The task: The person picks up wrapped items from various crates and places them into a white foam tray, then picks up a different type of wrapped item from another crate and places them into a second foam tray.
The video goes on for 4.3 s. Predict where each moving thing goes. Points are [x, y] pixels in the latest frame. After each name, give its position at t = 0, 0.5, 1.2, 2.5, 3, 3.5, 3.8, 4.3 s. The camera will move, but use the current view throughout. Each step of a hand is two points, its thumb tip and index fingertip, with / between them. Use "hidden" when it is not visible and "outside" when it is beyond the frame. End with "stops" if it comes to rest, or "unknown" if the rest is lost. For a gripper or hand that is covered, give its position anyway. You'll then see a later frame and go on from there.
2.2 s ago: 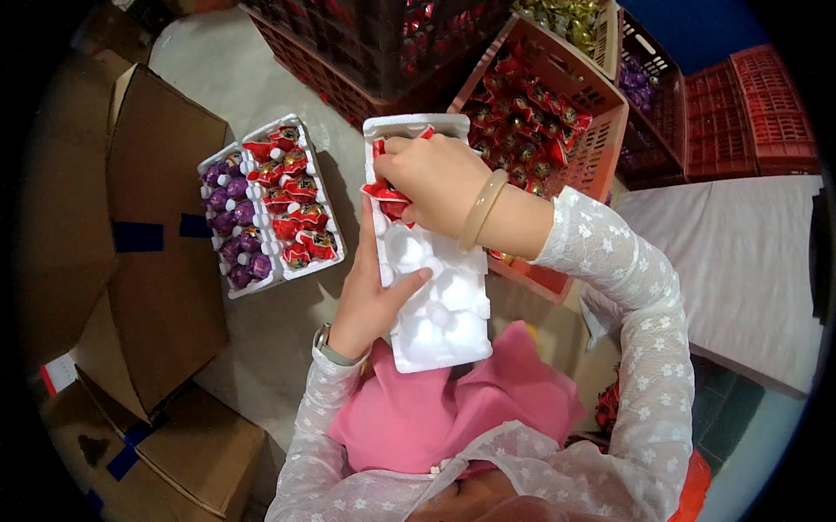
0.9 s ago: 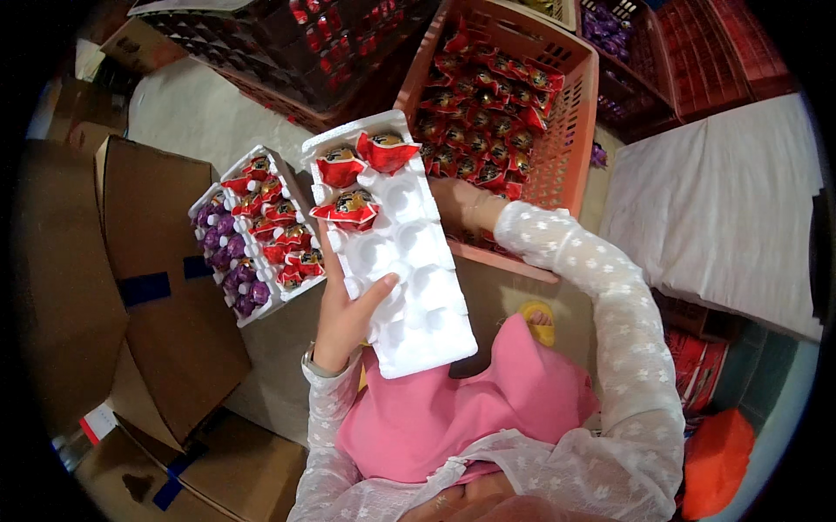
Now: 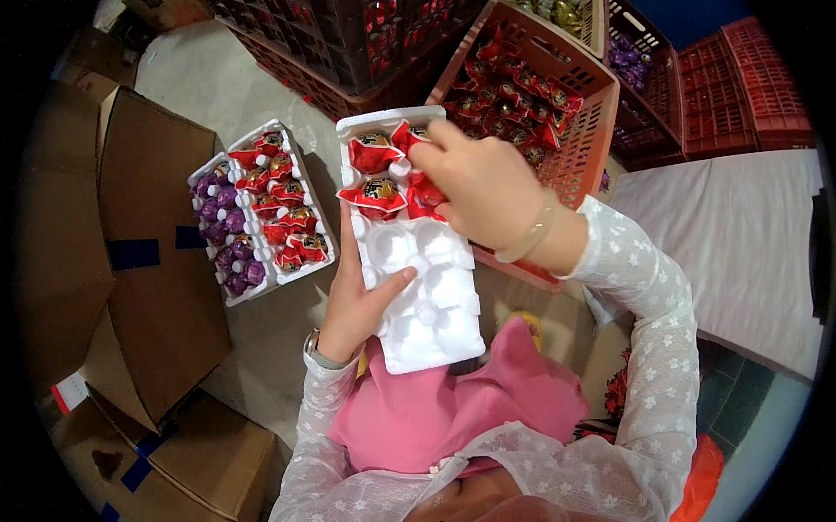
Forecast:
white foam tray: [409, 241] [411, 241] [410, 236] [418, 233] [427, 230] [422, 230] stops
red and gold wrapped packet: [413, 138] [419, 144] [420, 142] [422, 136] [429, 132] [426, 134] stops
red and gold wrapped packet: [425, 196] [425, 197] [425, 189] [436, 174] [442, 169] [436, 178] stops
red and gold wrapped packet: hidden hidden hidden [385, 246] [404, 240] [391, 240] stops
left hand: [410, 272]/[348, 203] [409, 276]/[350, 210] [405, 276]/[348, 209] [369, 242]/[357, 202] [397, 238]/[355, 195] [406, 242]/[362, 203] stops
right hand: [443, 191]/[432, 164] [439, 197]/[431, 181] [488, 180]/[483, 168] [409, 252]/[408, 230] [426, 251]/[412, 229] [413, 248]/[411, 240] [518, 111]/[509, 107] [455, 110]/[460, 93]

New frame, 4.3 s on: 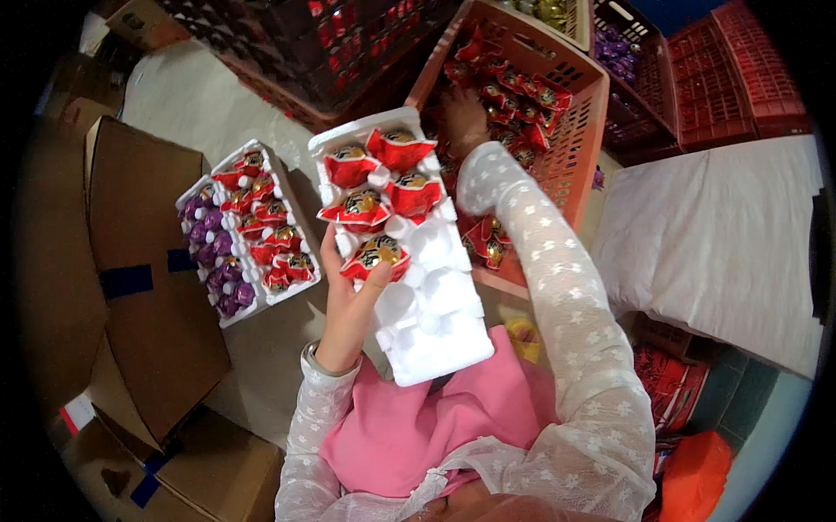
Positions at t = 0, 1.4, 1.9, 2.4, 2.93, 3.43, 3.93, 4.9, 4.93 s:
white foam tray: [401, 245] [402, 246] [400, 245] [410, 248] [415, 239] [413, 231] stops
red and gold wrapped packet: [350, 164] [356, 166] [350, 166] [361, 163] [363, 152] stops
red and gold wrapped packet: [398, 147] [405, 149] [399, 147] [410, 148] [411, 135] stops
red and gold wrapped packet: [358, 209] [363, 210] [358, 209] [370, 207] [373, 194] [375, 183] [371, 184] [372, 192] [373, 191]
red and gold wrapped packet: [414, 193] [415, 191] [414, 192] [425, 193] [427, 180] [428, 169] [427, 168] [426, 176] [426, 174]
red and gold wrapped packet: [376, 258] [380, 258] [377, 256] [385, 257] [391, 245] [391, 230] [386, 231] [390, 240] [390, 240]
red and gold wrapped packet: hidden [422, 246] [430, 239] [442, 240] [445, 227] [447, 210] [443, 214] stops
red and gold wrapped packet: hidden hidden hidden hidden [548, 208] [406, 285] [400, 289] [408, 282] [409, 282]
left hand: [385, 265]/[341, 225] [389, 265]/[348, 224] [384, 262]/[340, 221] [367, 287]/[338, 251] [377, 281]/[355, 238] [383, 267]/[364, 228] [417, 291]/[366, 229] [407, 294]/[368, 239] [408, 293]/[368, 238]
right hand: [441, 115]/[445, 97] [437, 245]/[428, 227] [457, 210]/[449, 196] [539, 145]/[546, 113] [575, 196]/[523, 165] [426, 298]/[415, 263] [418, 290]/[409, 275] [448, 89]/[457, 52] [446, 91]/[457, 53]

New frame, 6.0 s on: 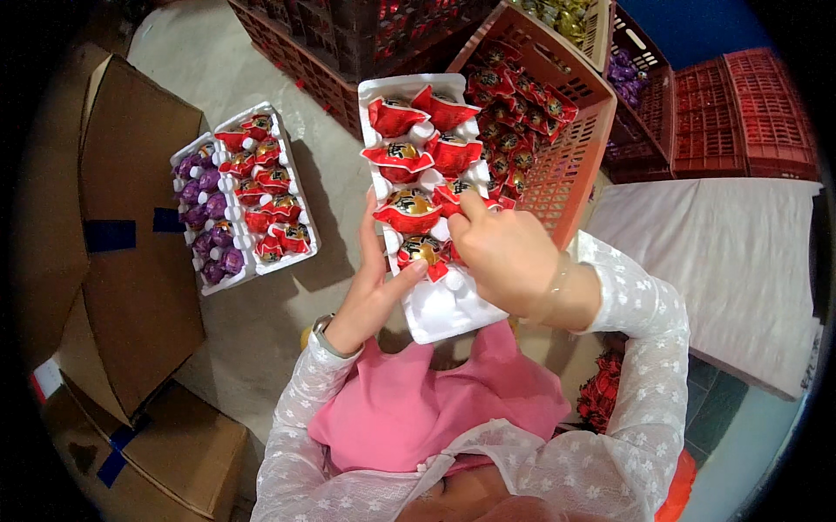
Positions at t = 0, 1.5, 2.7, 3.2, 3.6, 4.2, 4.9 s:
left hand: [423, 264]/[379, 198] [417, 269]/[373, 209] [418, 292]/[410, 253] [412, 297]/[408, 258] [422, 305]/[401, 257] [428, 300]/[400, 256] [425, 295]/[404, 252]
right hand: [488, 258]/[473, 236] [479, 96]/[477, 61] [448, 323]/[447, 294] [433, 314]/[431, 289] [434, 309]/[426, 288] [540, 117]/[547, 96] [558, 274]/[533, 238]

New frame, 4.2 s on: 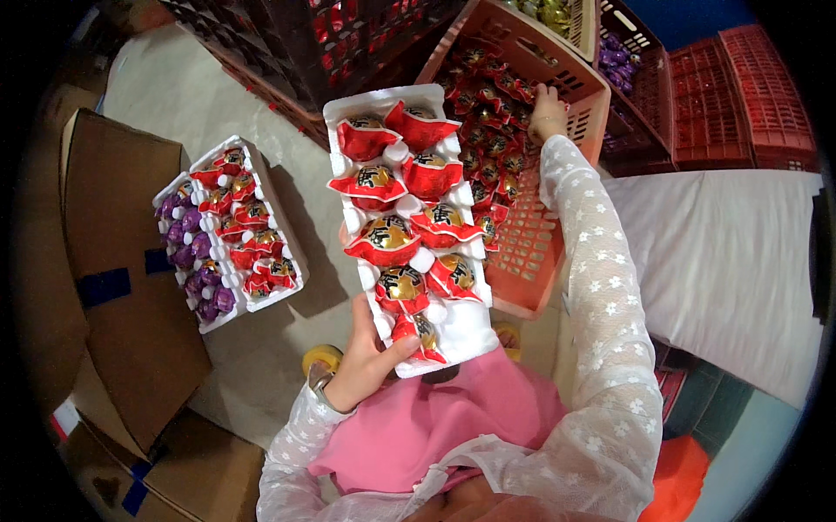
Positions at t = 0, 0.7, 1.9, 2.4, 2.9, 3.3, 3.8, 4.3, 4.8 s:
white foam tray: [413, 232] [417, 227] [420, 225] [422, 229] [430, 231] [425, 225] [205, 276] [183, 257] [171, 282]
red and gold wrapped packet: [366, 137] [369, 137] [378, 133] [377, 133] [381, 134] [371, 135] [139, 215] [144, 207] [134, 230]
red and gold wrapped packet: [419, 124] [426, 124] [434, 121] [434, 120] [435, 124] [428, 127] [175, 186] [169, 191] hidden
red and gold wrapped packet: [371, 184] [374, 178] [379, 174] [382, 179] [388, 182] [380, 178] [158, 245] [153, 232] hidden
red and gold wrapped packet: [431, 174] [434, 169] [439, 167] [444, 172] [449, 173] [443, 172] [192, 222] [177, 217] hidden
red and gold wrapped packet: [384, 239] [386, 227] [390, 225] [394, 234] [402, 239] [392, 229] [180, 284] [165, 262] hidden
red and gold wrapped packet: [444, 223] [447, 214] [450, 213] [456, 223] [462, 225] [452, 219] [214, 260] [187, 248] hidden
red and gold wrapped packet: [401, 287] [401, 272] [404, 271] [408, 283] [416, 287] [408, 276] [205, 321] [179, 290] hidden
red and gold wrapped packet: [453, 277] [452, 263] [455, 263] [462, 274] [470, 279] [460, 269] [238, 303] [200, 280] hidden
red and gold wrapped packet: [417, 335] [418, 321] [419, 320] [424, 333] [431, 338] [423, 322] [234, 361] [193, 320] hidden
red and gold wrapped packet: hidden [518, 298] [466, 314] [474, 321] [480, 324] [470, 315] [267, 344] [213, 310] hidden
red and gold wrapped packet: hidden hidden hidden hidden [490, 59] [494, 113] [522, 128] [546, 160] hidden
left hand: [417, 337]/[388, 287] [414, 329]/[392, 283] [417, 325]/[394, 279] [422, 336]/[386, 279] [427, 339]/[389, 276] [423, 332]/[384, 253] [216, 373]/[209, 325] [180, 313]/[182, 293] [142, 254]/[120, 238]
right hand: [535, 115]/[542, 90] [551, 315]/[524, 274] [470, 335]/[478, 312] [478, 82]/[490, 54] [491, 72]/[497, 49] [504, 108]/[488, 110] [549, 119]/[514, 115] [577, 140]/[539, 132] unknown

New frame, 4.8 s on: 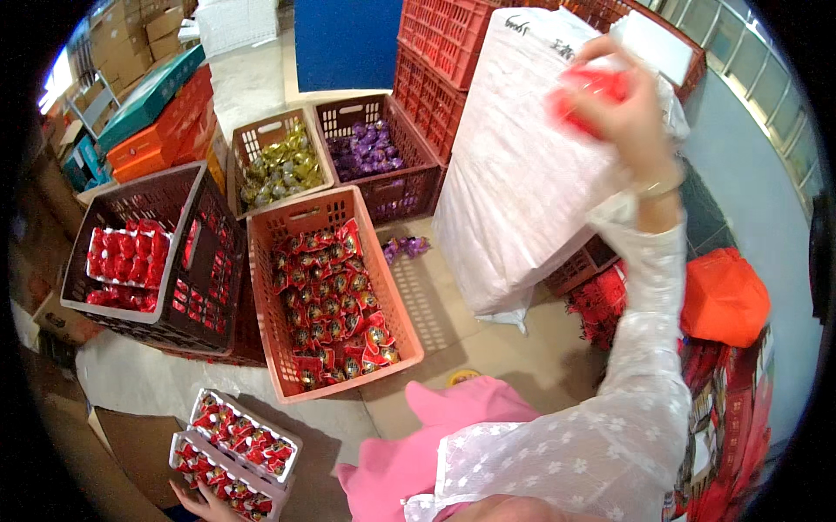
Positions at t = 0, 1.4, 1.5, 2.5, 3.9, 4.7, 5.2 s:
white foam tray: hidden [320, 387] [330, 391] [346, 393] stops
red and gold wrapped packet: [590, 99] [393, 361] [370, 333] hidden [286, 371] stops
red and gold wrapped packet: hidden hidden hidden hidden [306, 257] [298, 345] [299, 351]
left hand: [201, 472]/[180, 469] [294, 387]/[266, 378] [306, 391]/[273, 379] [328, 399]/[280, 382] stops
right hand: [586, 84]/[592, 60] [384, 357]/[378, 357] [351, 310]/[352, 319] [290, 372]/[276, 363] [318, 242]/[312, 246] [310, 346]/[289, 333] [304, 345]/[300, 342]

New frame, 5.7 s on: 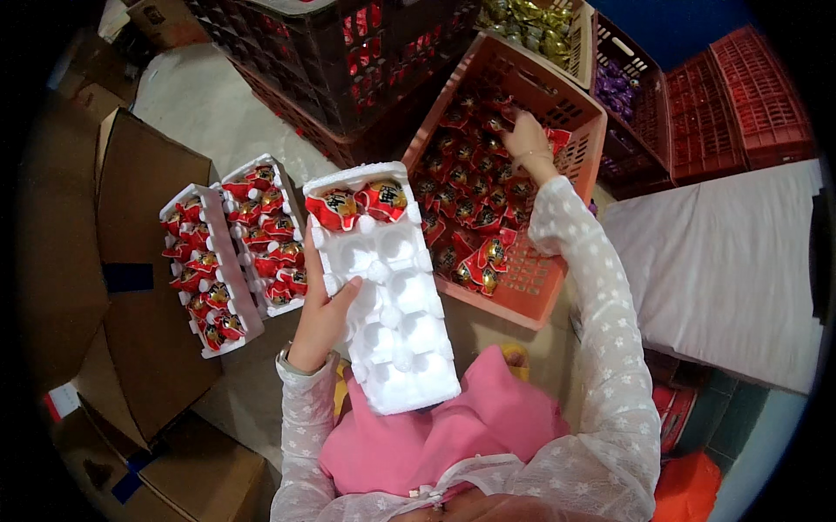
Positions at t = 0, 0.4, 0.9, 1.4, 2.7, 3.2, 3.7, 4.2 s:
red and gold wrapped packet: [333, 209] [334, 212] [340, 207] [336, 206] [348, 208] stops
red and gold wrapped packet: hidden hidden [510, 124] [358, 254] stops
red and gold wrapped packet: hidden hidden hidden hidden hidden [492, 128] [425, 241] [403, 252]
left hand: [355, 287]/[315, 230] [355, 290]/[317, 232] [357, 275]/[320, 219] [312, 252]/[319, 216] [354, 252]/[331, 220] stops
right hand: [502, 127]/[507, 110] [508, 151]/[512, 127] [541, 127]/[507, 113] [374, 259]/[361, 224] [491, 134]/[494, 113] [505, 124]/[502, 117] [441, 259]/[429, 219] [422, 259]/[415, 238]

